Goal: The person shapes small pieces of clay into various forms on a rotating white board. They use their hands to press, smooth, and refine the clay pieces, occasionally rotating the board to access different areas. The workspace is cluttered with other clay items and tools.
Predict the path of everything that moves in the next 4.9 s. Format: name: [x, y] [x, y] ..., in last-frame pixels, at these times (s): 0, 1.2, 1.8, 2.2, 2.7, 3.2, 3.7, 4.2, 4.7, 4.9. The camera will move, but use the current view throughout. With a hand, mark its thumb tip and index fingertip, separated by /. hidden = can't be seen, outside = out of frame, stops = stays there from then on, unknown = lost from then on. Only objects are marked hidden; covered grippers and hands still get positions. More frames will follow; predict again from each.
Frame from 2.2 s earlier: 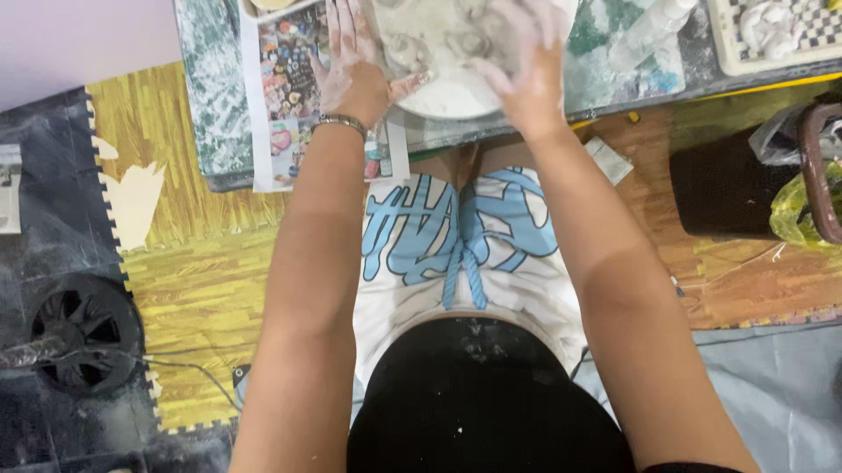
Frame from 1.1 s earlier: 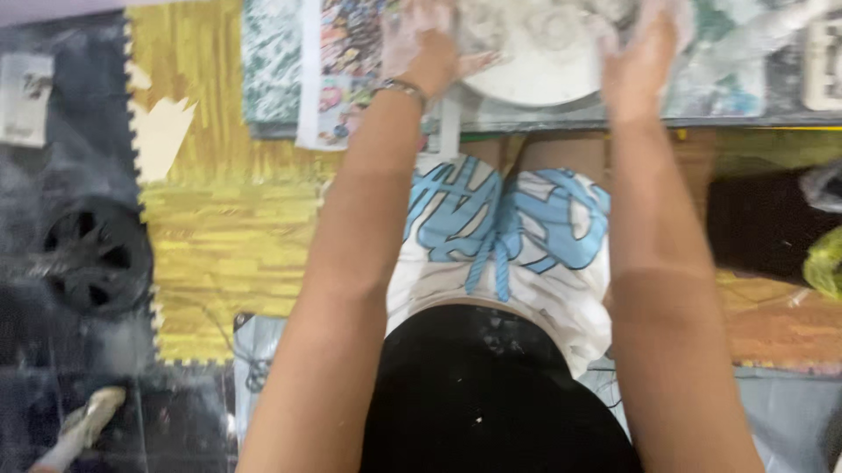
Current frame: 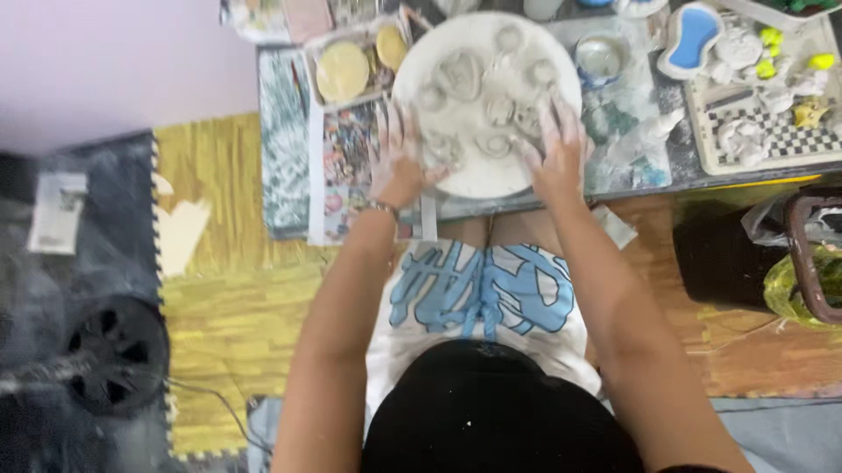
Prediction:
teardrop-shaped gray clay piece: [493, 145] [493, 145] [504, 139] [511, 145] [497, 150] [500, 140] [501, 142] [504, 139] [507, 133] [508, 132]
left hand: [448, 177]/[405, 107] [466, 133]/[429, 68] [465, 131]/[441, 70] [476, 90]/[483, 88] [482, 108]/[492, 110] [484, 108]/[493, 102] [483, 116]/[494, 112] [485, 118]/[496, 115] [429, 104]/[430, 90] [431, 108]/[425, 67]
right hand: [518, 152]/[542, 111] [514, 128]/[525, 91] [507, 123]/[519, 84] [512, 115]/[526, 67] [500, 125]/[510, 67] [489, 116]/[505, 59] [490, 121]/[502, 68] [491, 128]/[502, 65] [503, 135]/[511, 91] [502, 142]/[511, 89]

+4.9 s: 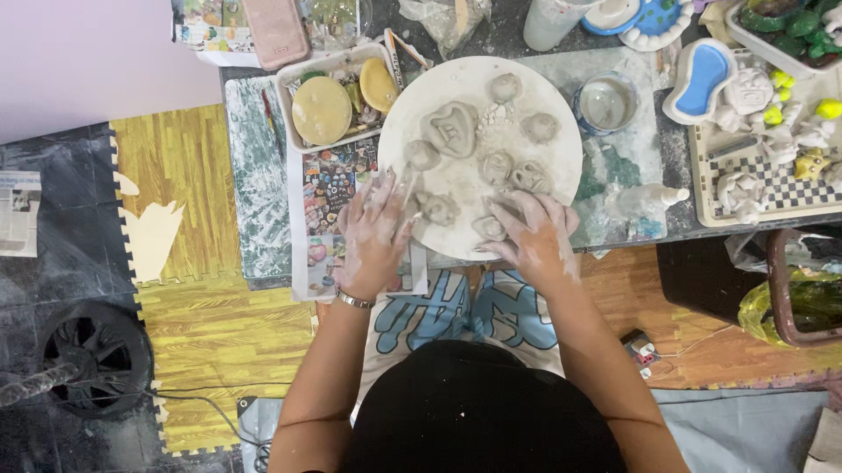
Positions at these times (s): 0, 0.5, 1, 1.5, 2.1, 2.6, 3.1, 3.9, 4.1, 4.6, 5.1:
teardrop-shaped gray clay piece: [489, 227] hidden hidden hidden hidden [538, 108] stops
oblong textured gray clay figure: [437, 208] [435, 210] [474, 222] [469, 232] [546, 158] stops
smooth oval gray clay piece: [422, 155] [422, 155] [422, 155] [422, 155] [422, 155] [422, 155] [422, 155] [507, 204] [505, 205] [488, 241] [487, 247]
left hand: [411, 222]/[402, 186] [411, 232]/[399, 202] [435, 241]/[435, 213] [442, 235]/[466, 236] [417, 233]/[405, 192] [415, 236]/[401, 196] [423, 242]/[386, 206] [417, 239]/[389, 197] [414, 233]/[384, 197] [464, 248]/[473, 234] [467, 247]/[482, 243]
right hand: [483, 252]/[490, 204] [431, 238]/[445, 193] [460, 238]/[475, 202] [453, 251]/[467, 208] [462, 229]/[484, 177] [538, 210]/[561, 176] [508, 237]/[527, 188] [512, 223]/[514, 191] [507, 228]/[511, 194] [471, 266]/[500, 230] [472, 269]/[486, 230]

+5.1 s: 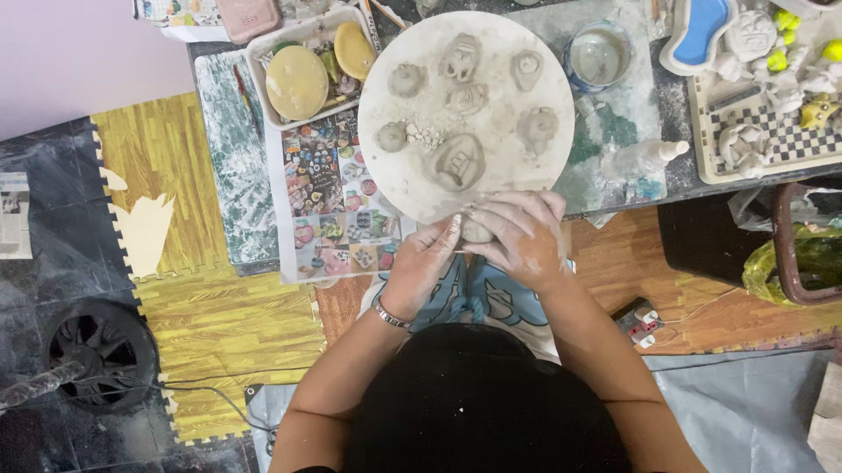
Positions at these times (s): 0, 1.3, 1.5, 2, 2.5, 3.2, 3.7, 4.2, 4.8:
smooth oval gray clay piece: [475, 227] [491, 46] stops
round bumpy gray clay figure: [407, 79] [407, 79] [407, 79] [407, 79] [476, 191] [493, 197] [477, 244] [474, 231] [475, 226]
left hand: [457, 227]/[473, 222] [456, 262]/[449, 229] [414, 223]/[390, 185] [435, 233]/[410, 196] [427, 229]/[399, 193] [446, 243]/[410, 196] [494, 264]/[464, 191] [494, 247]/[461, 178] [492, 258]/[451, 176]
right hand: [462, 251]/[474, 209] [509, 203]/[530, 162] [492, 217]/[507, 171] [479, 213]/[494, 166] [478, 217]/[478, 171] [491, 222]/[497, 181] [493, 255]/[474, 230] [494, 233]/[474, 226] [495, 226]/[476, 216]

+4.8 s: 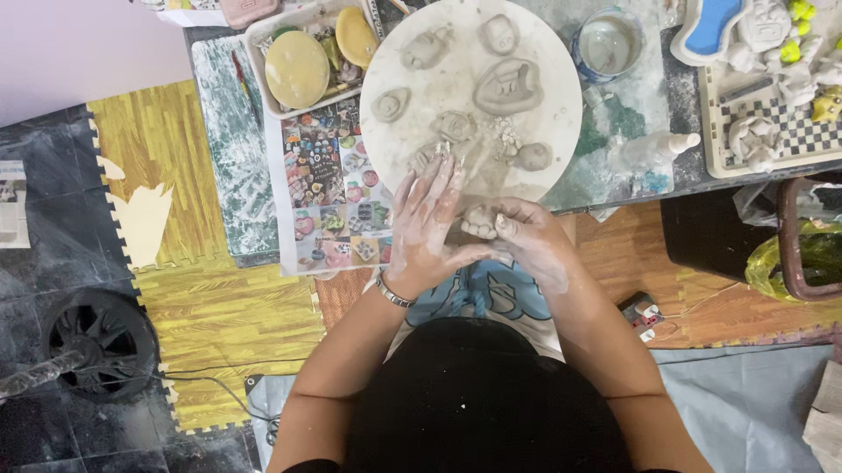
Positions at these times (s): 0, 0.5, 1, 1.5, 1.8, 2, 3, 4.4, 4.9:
round bumpy gray clay figure: [480, 221] [468, 242] [471, 183] [463, 186] stops
white clay figurine: hidden hidden hidden hidden hidden hidden [684, 40] [449, 92] [449, 92]
left hand: [497, 254]/[457, 169] [486, 240]/[454, 175] [439, 239]/[398, 183] [433, 218]/[396, 169] [433, 216]/[395, 166] [428, 219]/[396, 170] [432, 222]/[392, 170] [421, 215]/[380, 163] [412, 214]/[350, 163]
right hand: [501, 220]/[481, 210] [484, 260]/[471, 225] [477, 200]/[468, 165] [524, 219]/[536, 171] [647, 188]/[694, 154] unknown

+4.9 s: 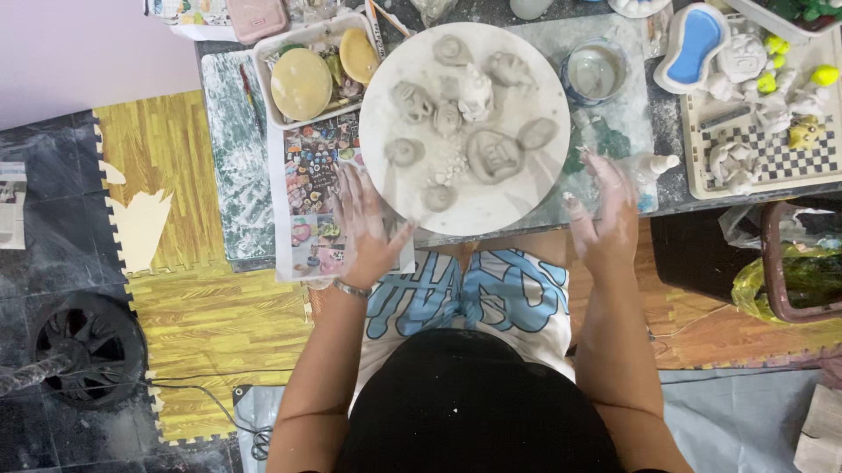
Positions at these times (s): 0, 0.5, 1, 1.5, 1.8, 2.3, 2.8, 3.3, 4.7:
white clay figurine: [474, 92] [474, 92] [474, 92] [474, 92] [474, 92] [453, 115] [491, 192] [496, 194] [472, 184]
left hand: [414, 221]/[358, 171] [376, 193]/[316, 156] [405, 208]/[337, 158] [407, 191]/[371, 147] [444, 161]/[417, 109] [450, 129]/[440, 82] [475, 196]/[482, 159] [485, 196]/[485, 172] [415, 162]/[459, 130]
right hand: [569, 197]/[591, 157] [573, 185]/[597, 149] [569, 189]/[590, 153] [566, 188]/[582, 155] [565, 196]/[584, 162] [571, 201]/[591, 166] [485, 233]/[541, 156] [474, 226]/[493, 185] [484, 201]/[501, 160]

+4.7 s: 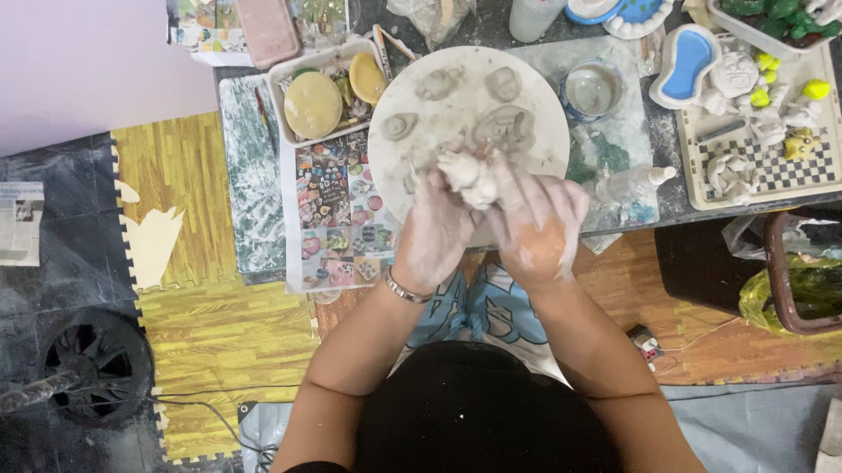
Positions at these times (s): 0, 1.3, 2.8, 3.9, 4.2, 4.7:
white clay figurine: [468, 177] [485, 198] [461, 119] [432, 104] [440, 120] [440, 120]
left hand: [417, 171]/[458, 143] [447, 191]/[457, 151] [409, 214]/[376, 179] [418, 219]/[379, 185] [431, 225]/[378, 188] [419, 230]/[362, 194]
right hand: [483, 207]/[497, 166] [472, 233]/[482, 173] [461, 138]/[464, 100] [465, 132]/[456, 91] [489, 138]/[489, 89] [523, 158]/[533, 121]

